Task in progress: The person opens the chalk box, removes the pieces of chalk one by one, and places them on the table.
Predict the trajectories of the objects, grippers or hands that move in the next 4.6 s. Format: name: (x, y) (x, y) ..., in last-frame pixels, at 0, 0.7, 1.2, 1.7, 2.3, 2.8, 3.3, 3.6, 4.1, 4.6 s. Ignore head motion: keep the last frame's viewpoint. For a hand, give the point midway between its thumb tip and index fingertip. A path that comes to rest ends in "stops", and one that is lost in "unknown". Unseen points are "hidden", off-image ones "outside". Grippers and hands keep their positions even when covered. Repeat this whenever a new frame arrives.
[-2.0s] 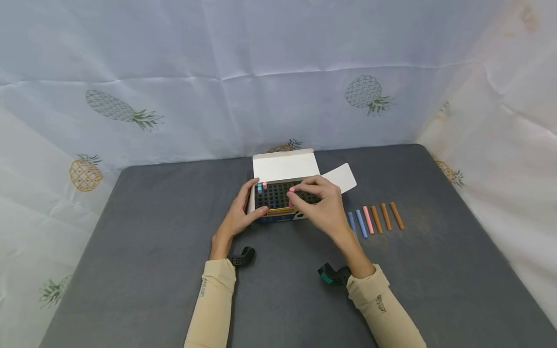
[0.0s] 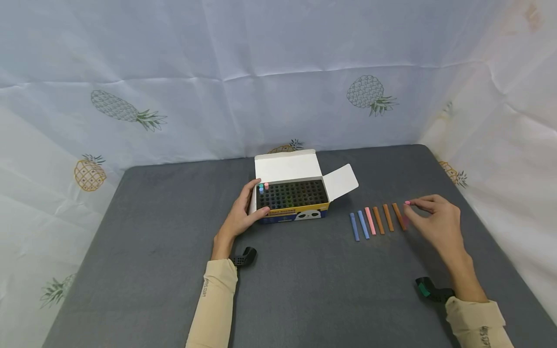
right hand: (410, 208) (406, 203) (406, 204) (408, 200) (399, 164) (339, 160) (281, 174) (268, 180) (264, 186) (264, 185)

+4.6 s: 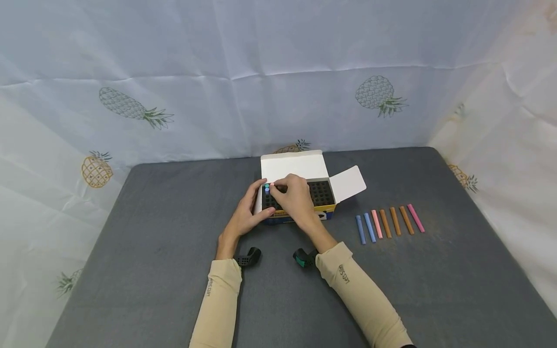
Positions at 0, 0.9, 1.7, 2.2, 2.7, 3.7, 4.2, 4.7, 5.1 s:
light pink chalk stick: (272, 185) (269, 176) (281, 188) (290, 197) (307, 206) (368, 208) (394, 213) (427, 212) (429, 208)
right hand: (270, 186) (267, 175) (277, 184) (287, 197) (305, 204) (369, 204) (398, 208) (431, 211) (432, 211)

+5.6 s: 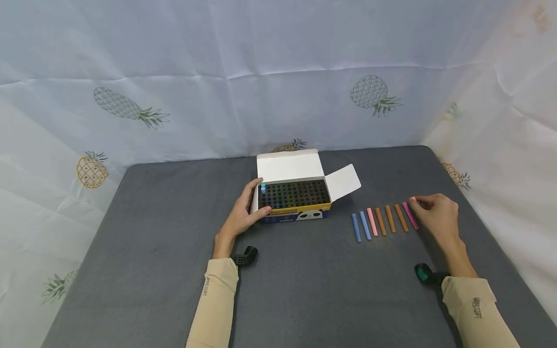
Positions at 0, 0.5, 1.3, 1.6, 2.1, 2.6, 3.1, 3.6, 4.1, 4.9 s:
light pink chalk stick: (413, 200) (414, 202) (419, 209) stops
right hand: (417, 201) (418, 204) (419, 196) (417, 187) (394, 172) (348, 167) (297, 175) (267, 184) (262, 190) (258, 183)

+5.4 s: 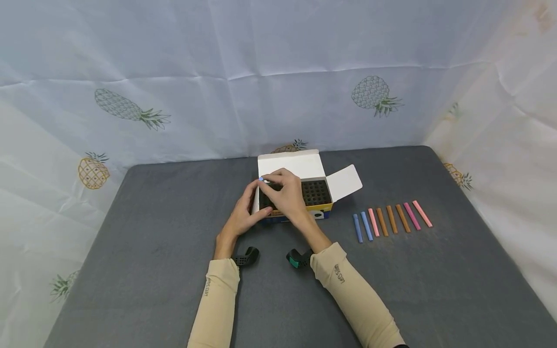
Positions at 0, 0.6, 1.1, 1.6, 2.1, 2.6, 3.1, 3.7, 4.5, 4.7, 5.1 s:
blue chalk stick: (262, 180) (271, 186) (290, 195) (313, 197) (341, 199) (375, 201) (409, 204) (435, 204) hidden hidden hidden
right hand: (258, 181) (269, 179) (290, 189) (314, 191) (344, 192) (380, 195) (416, 199) (440, 206) (430, 201) stops

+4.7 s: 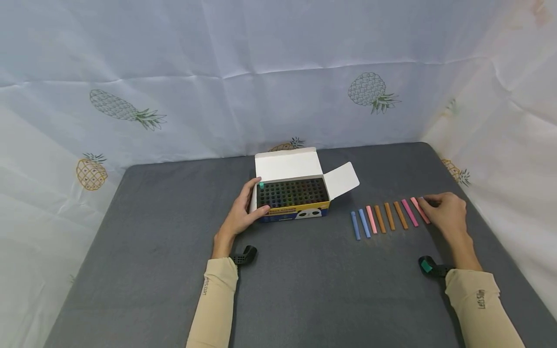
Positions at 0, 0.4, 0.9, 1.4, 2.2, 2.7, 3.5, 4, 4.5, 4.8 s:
right hand: (427, 200) (426, 199) (425, 182) (398, 165) (326, 168) (284, 174) (258, 186) (259, 185) (258, 177) (257, 178)

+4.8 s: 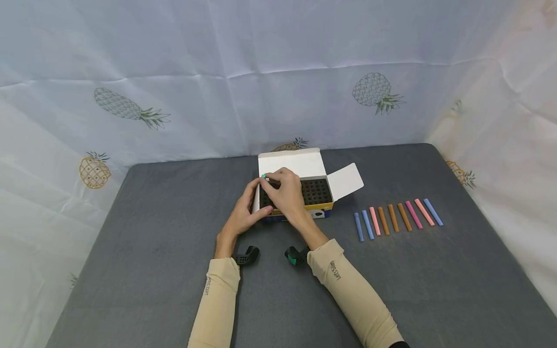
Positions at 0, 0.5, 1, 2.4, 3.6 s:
green chalk stick: (264, 178) (264, 178) (277, 182) (335, 189) (446, 201)
right hand: (261, 178) (262, 172) (276, 175) (339, 184) (451, 205)

